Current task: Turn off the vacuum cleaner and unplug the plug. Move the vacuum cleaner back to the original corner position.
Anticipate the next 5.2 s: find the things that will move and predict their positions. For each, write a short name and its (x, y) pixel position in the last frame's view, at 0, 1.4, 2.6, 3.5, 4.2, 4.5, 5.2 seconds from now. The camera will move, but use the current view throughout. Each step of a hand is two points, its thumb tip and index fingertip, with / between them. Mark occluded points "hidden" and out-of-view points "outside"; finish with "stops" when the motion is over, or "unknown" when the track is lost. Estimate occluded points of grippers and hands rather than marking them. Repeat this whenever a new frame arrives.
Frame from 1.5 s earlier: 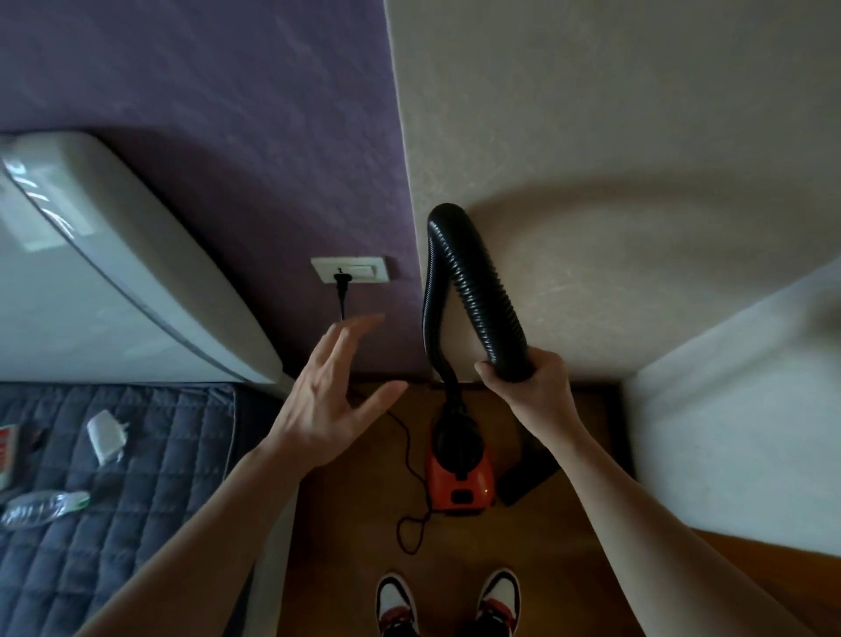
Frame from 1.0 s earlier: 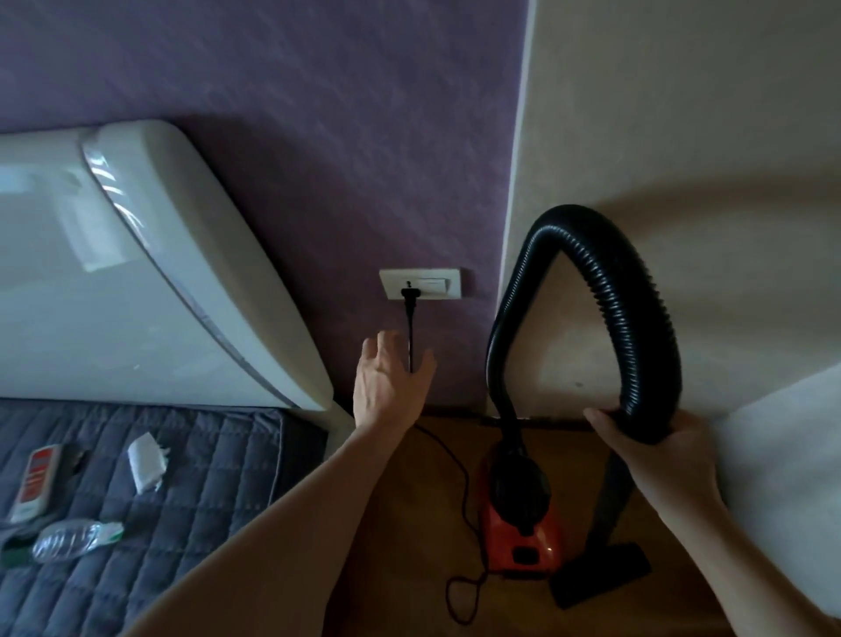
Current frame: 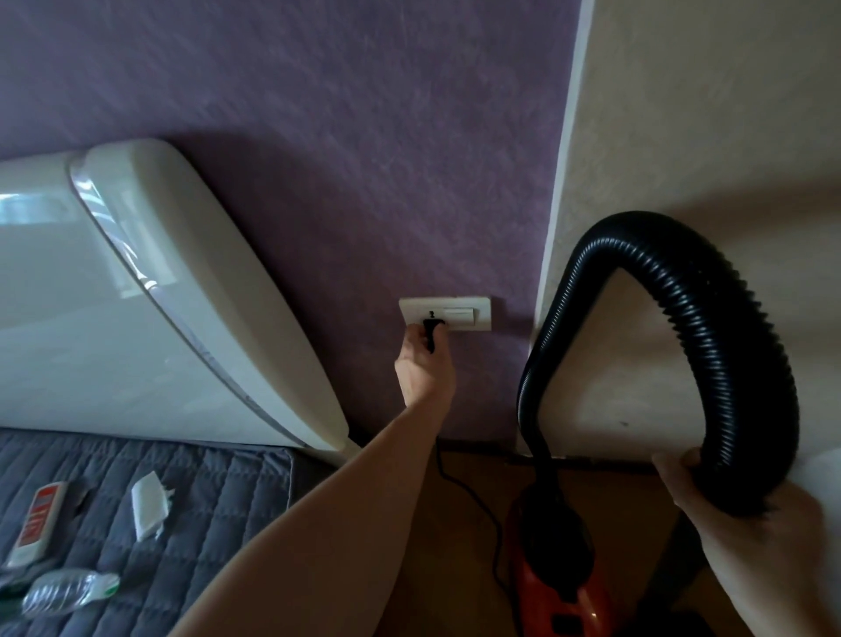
red canister vacuum cleaner body: (559, 567) (559, 567) (571, 593) outside hidden hidden hidden
black vacuum wand with ribbed hose: (732, 489) (751, 521) (758, 585) hidden hidden hidden hidden
black power plug: (431, 328) (511, 558) hidden hidden hidden hidden hidden
left hand: (434, 327)/(434, 337) (518, 566)/(512, 559) (576, 554)/(549, 529) outside unknown
right hand: (695, 457)/(683, 494) (676, 491)/(710, 524) (706, 547)/(744, 560) unknown

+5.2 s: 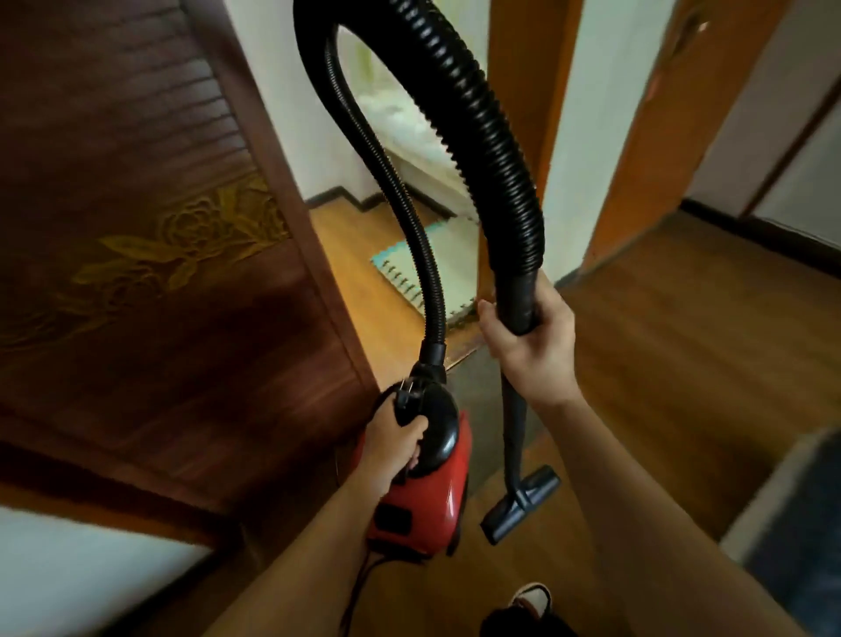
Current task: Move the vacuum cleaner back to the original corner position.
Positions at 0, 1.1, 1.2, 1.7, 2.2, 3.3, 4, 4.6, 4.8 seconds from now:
red canister vacuum cleaner body: (420, 475) (725, 292) (740, 273) (833, 211) outside outside outside outside outside
black vacuum wand with ribbed hose: (516, 309) outside outside outside outside outside outside hidden hidden
left hand: (419, 425)/(420, 409) (753, 261)/(748, 255) (771, 247)/(766, 241) outside outside outside outside outside outside
right hand: (482, 302)/(498, 304) outside outside outside outside outside outside unknown

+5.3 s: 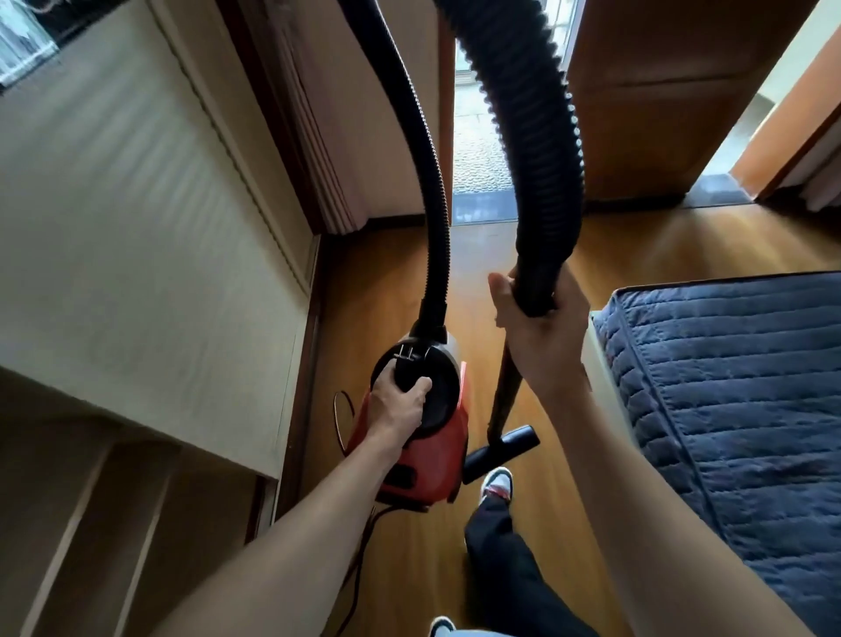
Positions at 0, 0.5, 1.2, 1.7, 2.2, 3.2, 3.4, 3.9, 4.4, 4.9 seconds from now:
red canister vacuum cleaner body: (418, 433) (437, 265) (419, 170) (393, 137) (388, 135) (387, 236) stops
black vacuum wand with ribbed hose: (534, 292) (500, 130) (457, 55) (426, 26) (415, 47) (379, 108) (374, 117) (369, 112) (373, 119) (371, 132)
left hand: (428, 377)/(426, 367) (433, 235)/(430, 231) (414, 150)/(413, 148) (392, 123)/(388, 126) (385, 124)/(383, 128) (382, 223)/(379, 223) stops
right hand: (498, 272)/(514, 279) (480, 125)/(490, 129) (445, 63)/(451, 49) (415, 28)/(423, 24) (404, 48)/(408, 47) unknown

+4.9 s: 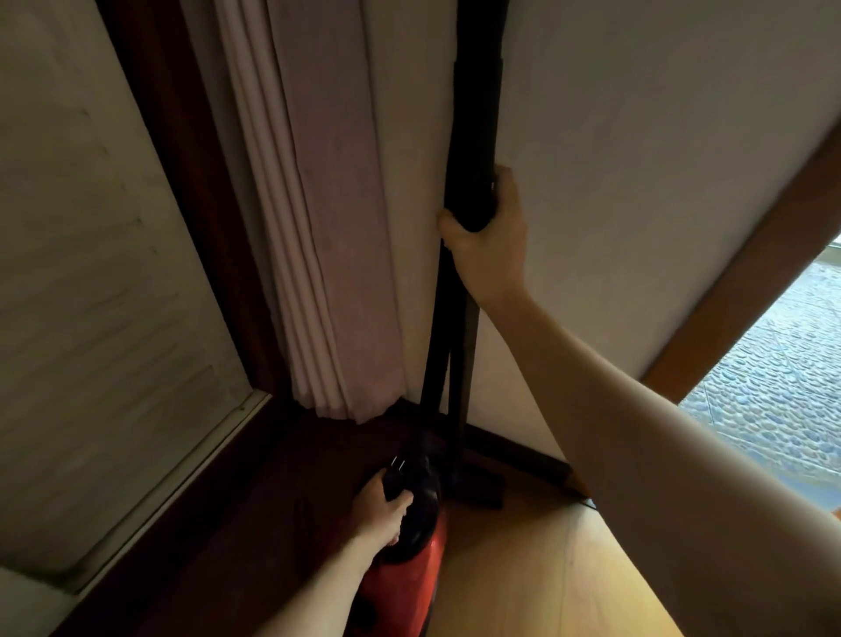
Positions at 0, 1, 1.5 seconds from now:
red canister vacuum cleaner body: (402, 552) (375, 548) (375, 548)
black vacuum wand with ribbed hose: (473, 204) (432, 229) (420, 258)
left hand: (403, 499)/(405, 484) (387, 481)/(383, 472) (390, 485)/(366, 466)
right hand: (443, 215)/(469, 179) (401, 231)/(416, 224) (391, 264)/(407, 252)

